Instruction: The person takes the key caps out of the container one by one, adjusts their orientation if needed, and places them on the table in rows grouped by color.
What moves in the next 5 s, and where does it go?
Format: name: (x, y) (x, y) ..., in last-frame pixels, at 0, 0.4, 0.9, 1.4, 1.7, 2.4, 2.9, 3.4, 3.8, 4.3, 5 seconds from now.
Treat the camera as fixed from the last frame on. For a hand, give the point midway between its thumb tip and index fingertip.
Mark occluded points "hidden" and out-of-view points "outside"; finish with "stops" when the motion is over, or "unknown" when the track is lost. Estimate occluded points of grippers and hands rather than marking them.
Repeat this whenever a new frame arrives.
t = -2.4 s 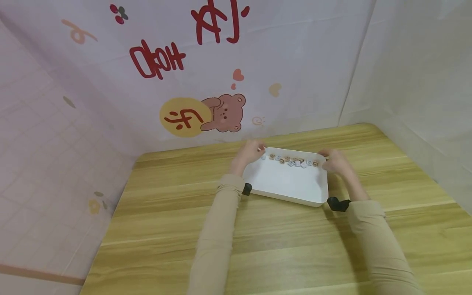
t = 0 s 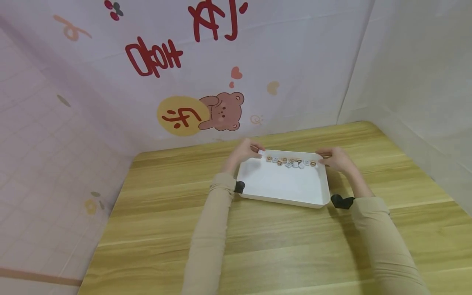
white keycap: (260, 152) (253, 152) (227, 157) (223, 170) stops
left hand: (263, 154) (255, 152) (230, 159) (223, 171) (225, 173) (240, 155) (271, 152) (274, 157) (278, 162) (276, 164) (277, 156)

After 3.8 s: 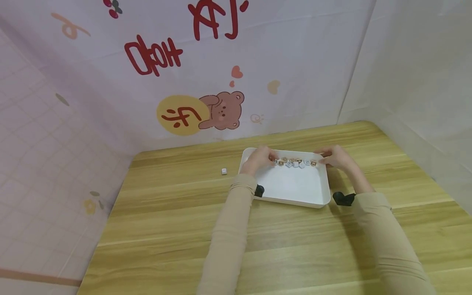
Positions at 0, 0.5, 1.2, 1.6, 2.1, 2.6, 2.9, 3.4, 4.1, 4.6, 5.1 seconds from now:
white keycap: (276, 160) (275, 160) (274, 155) (263, 153) (238, 154) (213, 166) (215, 171) stops
left hand: (278, 162) (276, 164) (277, 156) (266, 154) (240, 155) (215, 166) (216, 174) (218, 174) (236, 152) (286, 154) (293, 163)

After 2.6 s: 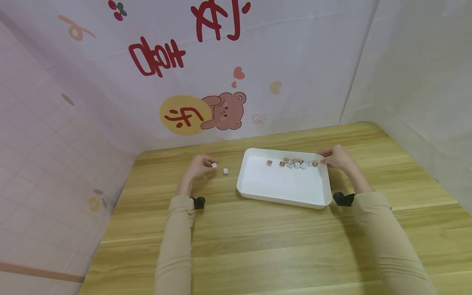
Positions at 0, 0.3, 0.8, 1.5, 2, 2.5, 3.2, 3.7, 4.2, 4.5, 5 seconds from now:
white keycap: (291, 166) (291, 166) (291, 166) (291, 166) (291, 166) (291, 166) (289, 164) (289, 160) (276, 155) (258, 152) (219, 160)
left hand: (217, 166) (218, 174) (219, 174) (238, 152) (287, 154) (295, 164) (293, 169) (293, 161) (279, 156) (260, 152) (221, 160)

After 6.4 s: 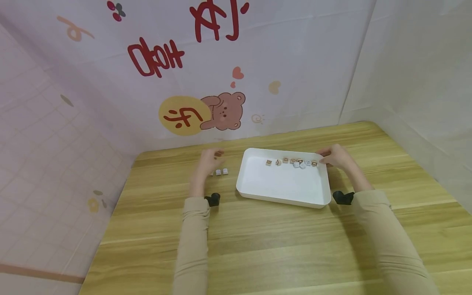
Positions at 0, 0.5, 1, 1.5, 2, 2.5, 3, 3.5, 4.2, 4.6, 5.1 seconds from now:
white keycap: (296, 165) (296, 165) (296, 165) (295, 168) (296, 163) (282, 154) (255, 149) (222, 156) (204, 172) stops
left hand: (226, 156) (283, 149) (300, 161) (297, 168) (298, 165) (286, 155) (259, 149) (224, 156) (205, 172) (205, 172) (215, 159)

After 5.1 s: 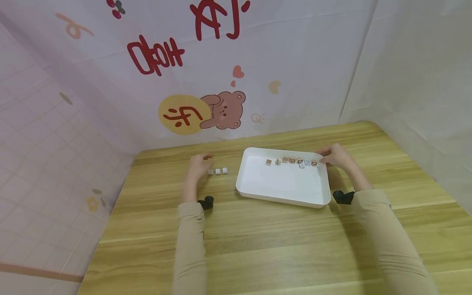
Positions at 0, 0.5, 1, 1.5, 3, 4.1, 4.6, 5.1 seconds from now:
white keycap: (302, 166) (302, 166) (302, 166) (301, 166) (266, 151) (196, 170) stops
left hand: (214, 158) (278, 149) (306, 155) (304, 166) (272, 156) (195, 170) stops

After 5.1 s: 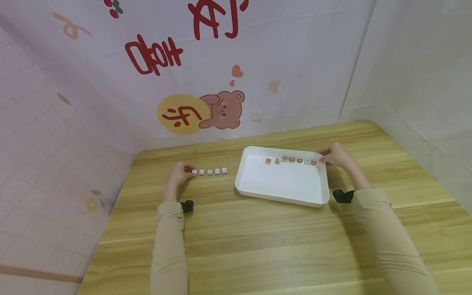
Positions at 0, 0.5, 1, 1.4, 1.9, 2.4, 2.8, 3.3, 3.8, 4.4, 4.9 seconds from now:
white keycap: (307, 161) (307, 161) (307, 161) (307, 161) (307, 161) (305, 163) (301, 161) (283, 154) (264, 152) (246, 153) (205, 157)
left hand: (195, 172) (204, 159) (275, 147) (306, 156) (312, 162) (307, 164) (301, 164) (291, 157) (273, 155) (249, 154) (207, 158)

